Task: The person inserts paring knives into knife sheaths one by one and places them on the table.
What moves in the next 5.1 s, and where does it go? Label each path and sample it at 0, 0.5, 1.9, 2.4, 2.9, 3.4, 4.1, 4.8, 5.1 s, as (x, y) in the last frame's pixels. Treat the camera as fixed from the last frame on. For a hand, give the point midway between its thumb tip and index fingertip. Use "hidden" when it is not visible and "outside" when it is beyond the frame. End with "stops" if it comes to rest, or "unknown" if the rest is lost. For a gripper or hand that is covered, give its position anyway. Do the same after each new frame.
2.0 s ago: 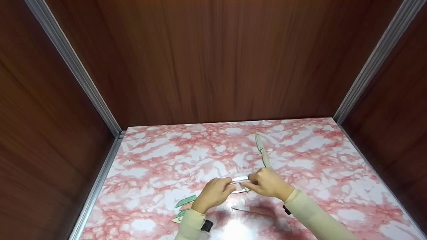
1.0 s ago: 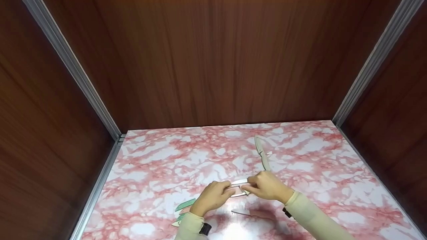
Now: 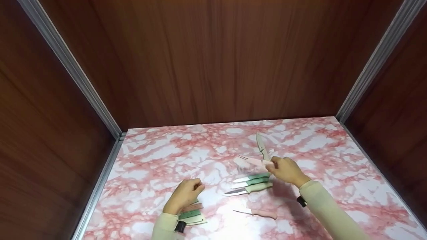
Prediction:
pink knife with wide handle: (266, 165) (278, 155) (276, 151) (276, 155) stops
pink slotted knife sheath: (248, 161) (266, 146) (270, 142) stops
green knife sheath: (189, 203) (189, 203) (189, 203) (191, 201) (192, 197) (194, 187) (199, 185) (202, 183) (204, 182)
left hand: (208, 186) (198, 191) (195, 199) (193, 199) (194, 195) (201, 184) (204, 182) (208, 181) (209, 179)
right hand: (272, 164) (284, 154) (281, 155) (266, 161) (258, 179) (258, 180) (258, 182) (258, 179) (256, 174)

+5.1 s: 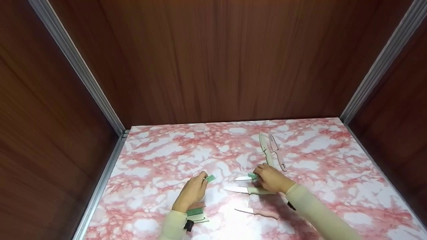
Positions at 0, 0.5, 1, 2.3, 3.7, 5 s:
green paring knife: (252, 175) (251, 173) (248, 175) (246, 179) (246, 182) (249, 181)
green knife sheath: (207, 180) (212, 178) (217, 180) (222, 183) (227, 185) (231, 184)
left hand: (212, 178) (216, 177) (220, 179) (225, 183) (228, 183) (234, 182)
right hand: (258, 174) (258, 171) (254, 173) (249, 177) (250, 181) (253, 181)

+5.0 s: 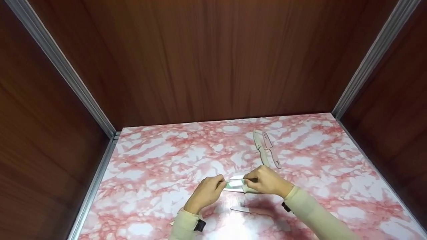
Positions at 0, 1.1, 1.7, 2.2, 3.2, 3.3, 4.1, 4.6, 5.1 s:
green paring knife: (244, 181) (245, 178) (242, 177) (242, 179) (241, 179) (241, 179) (239, 179) (243, 172) (253, 153)
green knife sheath: (226, 185) (227, 181) (227, 181) (229, 181) (233, 181) (233, 181) (231, 180) (229, 173) (241, 149)
left hand: (228, 183) (230, 180) (230, 179) (232, 179) (235, 180) (235, 180) (231, 179) (221, 176) (204, 185)
right hand: (248, 180) (248, 178) (246, 178) (248, 178) (244, 179) (244, 178) (242, 177) (248, 169) (259, 154)

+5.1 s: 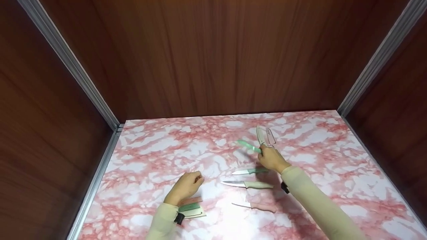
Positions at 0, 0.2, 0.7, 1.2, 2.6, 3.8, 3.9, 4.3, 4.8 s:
green knife sheath: (189, 207) (189, 207) (189, 207) (189, 207) (195, 208) (196, 195) (198, 191) (202, 181) (209, 177)
left hand: (206, 179) (198, 183) (195, 199) (197, 204) (198, 205) (203, 193) (204, 189) (207, 181) (214, 178)
right hand: (262, 150) (264, 150) (262, 149) (256, 153) (258, 164) (258, 169) (257, 168) (255, 164) (252, 165)

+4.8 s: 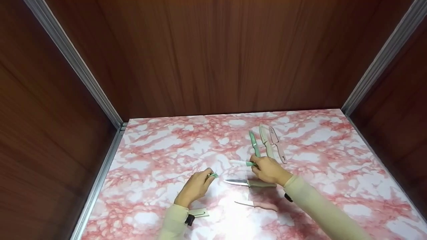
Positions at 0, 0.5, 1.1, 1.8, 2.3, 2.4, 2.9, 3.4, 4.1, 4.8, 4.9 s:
green paring knife: (250, 163) (247, 168) (245, 171) (245, 174) (246, 175) stops
green knife sheath: (212, 175) (216, 175) (219, 176) (221, 178) (224, 178) (224, 179) (226, 179) (227, 179) (230, 178) stops
left hand: (217, 176) (220, 176) (222, 177) (225, 177) (228, 177) (229, 177) (229, 177) (232, 177) stops
right hand: (255, 163) (250, 168) (249, 171) (250, 174) stops

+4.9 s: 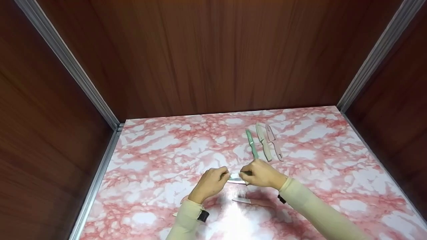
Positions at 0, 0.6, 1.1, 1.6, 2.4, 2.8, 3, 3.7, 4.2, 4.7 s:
green paring knife: (241, 175) (241, 175) (241, 175) (242, 175) (242, 174) (242, 173) (241, 173) (249, 166) (266, 152) (280, 145)
green knife sheath: (229, 176) (231, 176) (232, 176) (233, 176) (236, 175) (237, 174) (236, 173) (235, 167) (253, 149) (269, 139)
left hand: (231, 175) (233, 174) (236, 175) (237, 174) (239, 174) (239, 174) (239, 173) (223, 171) (204, 178) (199, 186)
right hand: (247, 174) (247, 175) (247, 175) (247, 175) (247, 175) (247, 175) (247, 174) (255, 165) (270, 151) (285, 145)

